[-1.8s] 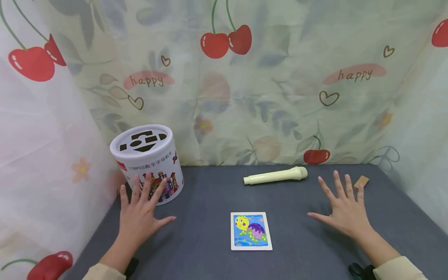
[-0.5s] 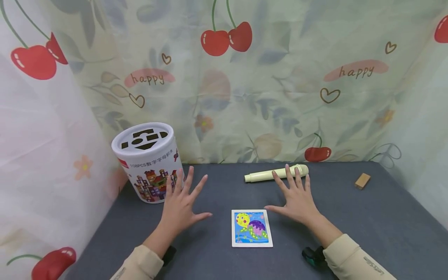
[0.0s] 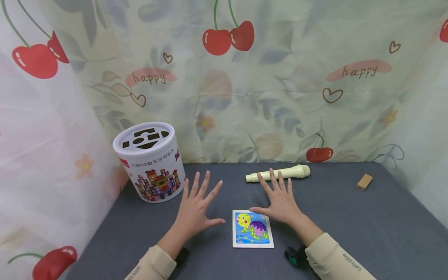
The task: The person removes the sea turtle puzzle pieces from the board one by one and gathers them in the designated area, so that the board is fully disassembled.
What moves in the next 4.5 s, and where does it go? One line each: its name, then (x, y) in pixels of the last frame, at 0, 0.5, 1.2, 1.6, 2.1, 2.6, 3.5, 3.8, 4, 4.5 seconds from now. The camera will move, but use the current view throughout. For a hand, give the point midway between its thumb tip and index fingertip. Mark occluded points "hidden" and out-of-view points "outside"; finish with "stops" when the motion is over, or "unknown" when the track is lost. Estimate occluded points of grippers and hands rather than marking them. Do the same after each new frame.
blue and yellow corner puzzle piece: (241, 218) (241, 218) (241, 218) (241, 218) (240, 218) (240, 218) (241, 217) (243, 214) (249, 211) (265, 208)
left hand: (223, 200) (234, 218) (241, 233) stops

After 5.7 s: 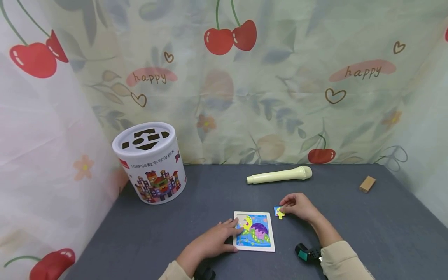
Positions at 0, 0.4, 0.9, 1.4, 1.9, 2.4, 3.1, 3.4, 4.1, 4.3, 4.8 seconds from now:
yellow and blue edge puzzle piece with turtle face: (251, 219) (251, 219) (251, 219) (251, 219) (250, 219) (250, 219) (251, 217) (252, 216) (274, 210) (284, 209) (294, 210)
right hand: (278, 205) (278, 206) (262, 204) (249, 214) (248, 215) (249, 213) (250, 213) (251, 211) (273, 204) (280, 203) (291, 204)

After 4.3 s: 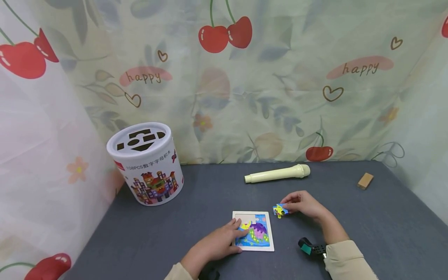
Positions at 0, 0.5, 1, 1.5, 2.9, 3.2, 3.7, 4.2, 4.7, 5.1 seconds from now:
yellow and blue edge puzzle piece with turtle face: (282, 208) (292, 209) stops
right hand: (279, 202) (289, 202) (290, 204) (292, 207) (292, 208) (294, 205) (282, 203) (265, 207) (258, 214) (257, 214)

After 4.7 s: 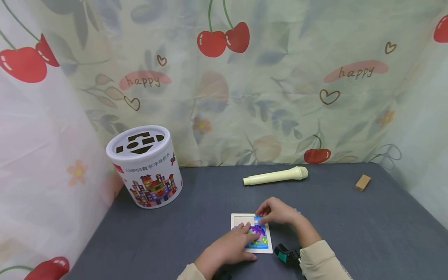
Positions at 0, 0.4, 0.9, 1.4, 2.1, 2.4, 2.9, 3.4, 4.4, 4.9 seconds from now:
blue corner puzzle piece with purple tab: (259, 221) (259, 221) (258, 221) (258, 220) (259, 219) (267, 216) (287, 211) (302, 210) (307, 212) (307, 213)
right hand: (256, 216) (256, 217) (255, 217) (255, 216) (256, 214) (263, 210) (284, 205) (297, 204) (303, 205) (302, 210)

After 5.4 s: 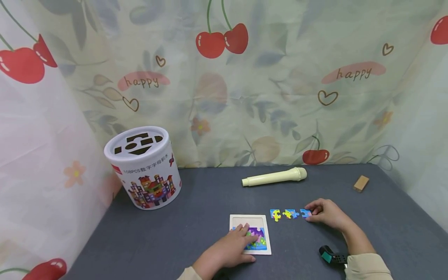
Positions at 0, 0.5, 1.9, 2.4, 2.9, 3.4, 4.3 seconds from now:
left hand: (256, 245) (256, 245) (236, 224) unknown
right hand: (302, 212) (302, 212) (248, 218) (238, 227) (239, 228) (240, 226) (246, 223)

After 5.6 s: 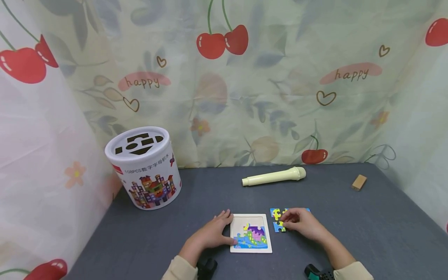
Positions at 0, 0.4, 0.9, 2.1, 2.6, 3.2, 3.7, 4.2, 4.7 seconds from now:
purple, green and yellow center puzzle piece: (250, 232) (250, 232) (250, 232) (250, 232) (250, 232) (250, 230) (249, 228) (250, 226) (265, 225)
right hand: (279, 220) (279, 224) (278, 224) (267, 218) (251, 225) (249, 225) (248, 222) (249, 220) (262, 216)

